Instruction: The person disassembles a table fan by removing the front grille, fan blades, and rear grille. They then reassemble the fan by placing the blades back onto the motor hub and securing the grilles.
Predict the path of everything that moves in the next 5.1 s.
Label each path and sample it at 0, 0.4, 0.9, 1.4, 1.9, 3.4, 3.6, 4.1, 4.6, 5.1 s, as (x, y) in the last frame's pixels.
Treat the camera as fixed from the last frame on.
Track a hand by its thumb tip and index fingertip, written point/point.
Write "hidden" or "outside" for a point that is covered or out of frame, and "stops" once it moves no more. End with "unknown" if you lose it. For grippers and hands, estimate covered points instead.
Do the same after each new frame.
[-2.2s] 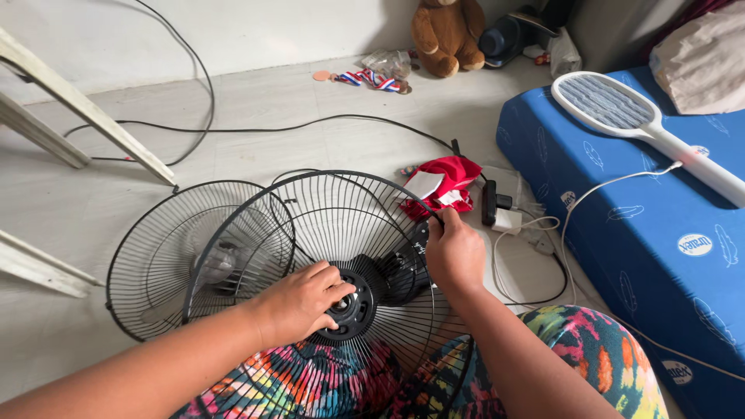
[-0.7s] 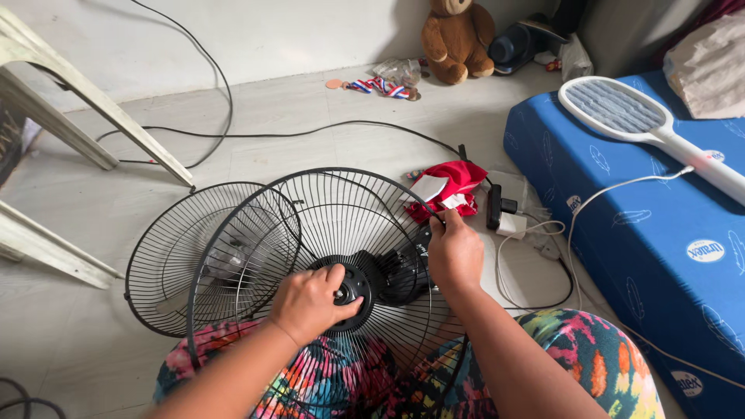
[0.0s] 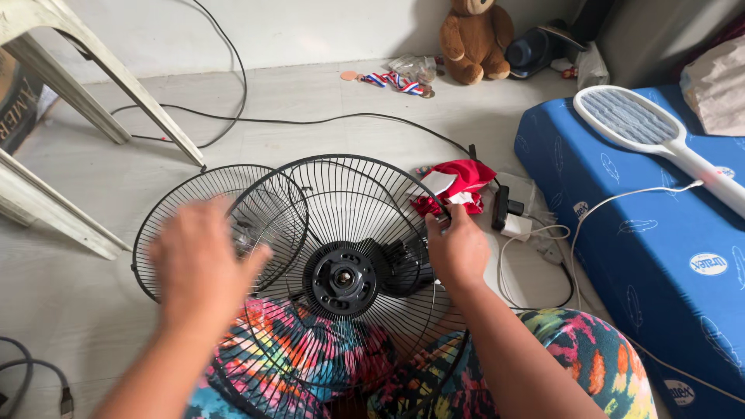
left hand: (265, 256)/(220, 205) (247, 222)/(236, 211) (242, 226)/(234, 210) (240, 238)/(241, 206) (304, 277)/(273, 216) (351, 307)/(365, 271) (358, 303)/(363, 272) (340, 302)/(348, 269) (355, 300)/(350, 271) (334, 310)/(353, 262)
right hand: (429, 215)/(449, 208) (357, 273)/(379, 259) (330, 294)/(346, 261) (346, 294)/(342, 258) (386, 262)/(386, 227) (437, 213)/(446, 214) (437, 215)/(446, 216) (432, 216)/(443, 215) (431, 217)/(444, 216) (426, 221)/(449, 219)

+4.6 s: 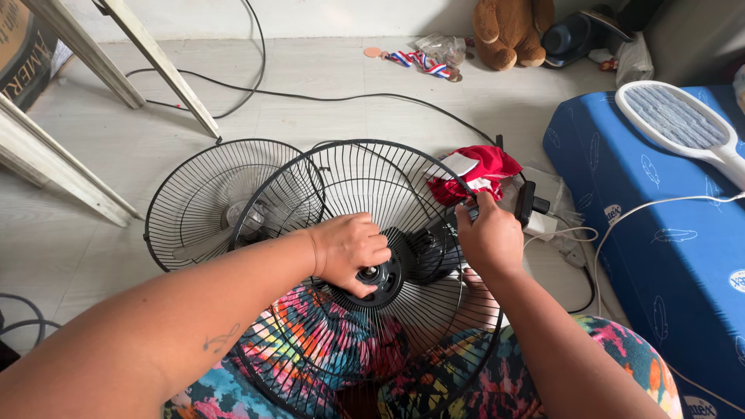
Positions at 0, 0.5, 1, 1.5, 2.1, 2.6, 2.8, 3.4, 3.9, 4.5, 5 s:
left hand: (372, 290)/(369, 259) (350, 299)/(373, 250) (361, 294)/(363, 255) (383, 287)/(360, 260) (370, 303)/(379, 249) (371, 294)/(377, 259) (373, 291)/(373, 259) (373, 302)/(371, 250) (314, 162)/(290, 170) stops
right hand: (459, 208)/(472, 208) (454, 212)/(478, 211) (452, 214)/(475, 213) (453, 211)/(477, 211) (454, 214)/(480, 210) (455, 215)/(482, 210) (455, 214)/(482, 210) (454, 213)/(487, 200) (355, 292)/(392, 254) (362, 286)/(377, 259) (353, 290)/(381, 243)

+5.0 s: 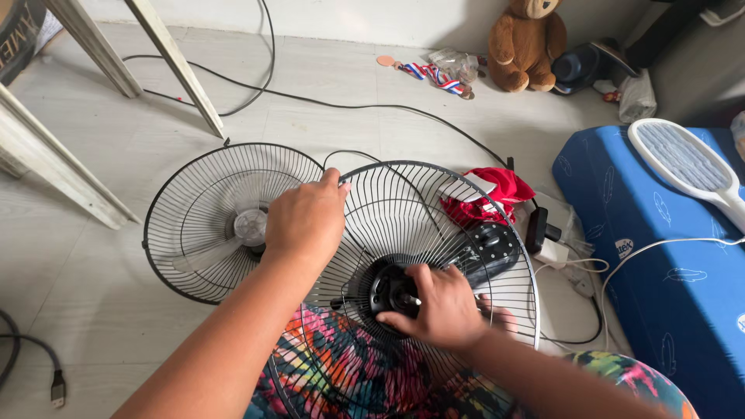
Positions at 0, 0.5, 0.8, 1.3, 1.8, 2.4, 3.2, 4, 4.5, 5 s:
black table fan with rear wire grille: (402, 285) (406, 284) (404, 297) (408, 294) (408, 295) (404, 294) (403, 294) (408, 295) stops
left hand: (348, 187)/(331, 190) (348, 190)/(330, 193) (356, 197)/(331, 194) (355, 197)/(330, 193) (356, 202)/(329, 193) (357, 208)/(326, 190) (365, 214)/(325, 190) (363, 214)/(330, 196) stops
right hand: (380, 320)/(411, 271) (393, 310)/(407, 277) (416, 323)/(389, 286) (384, 311)/(422, 286) (401, 321)/(395, 282) (392, 319)/(431, 285) (423, 312)/(391, 275) (419, 321)/(402, 275) (388, 331)/(435, 279) (396, 318)/(405, 277)

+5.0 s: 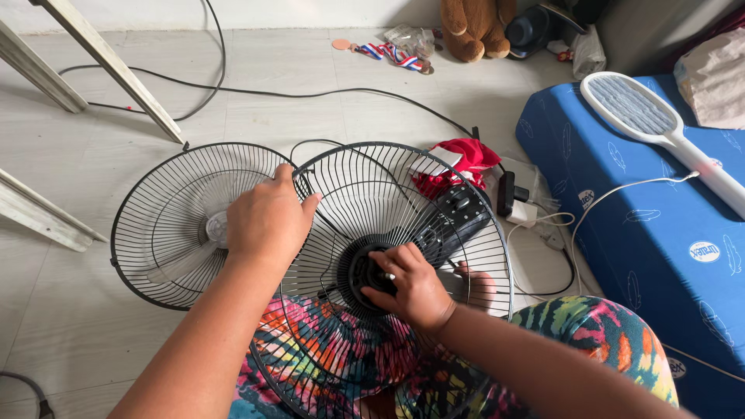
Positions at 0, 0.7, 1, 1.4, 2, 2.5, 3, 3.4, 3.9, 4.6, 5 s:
left hand: (316, 196)/(283, 180) (314, 199)/(280, 179) (311, 200)/(278, 180) (318, 203)/(280, 187) (317, 201)/(280, 182) (317, 204)/(280, 189) (319, 195)/(281, 180) (317, 194)/(282, 175) (317, 198)/(278, 176) (369, 289)/(396, 247) (377, 299)/(387, 254)
right hand: (368, 293)/(372, 252) (374, 285)/(417, 262) (347, 276)/(393, 268) (360, 294)/(386, 264) (370, 303)/(408, 260) (385, 296)/(380, 250) (375, 302)/(397, 239) (371, 284)/(387, 247) (394, 290)/(374, 237) (396, 286)/(398, 241) (400, 273)/(397, 245)

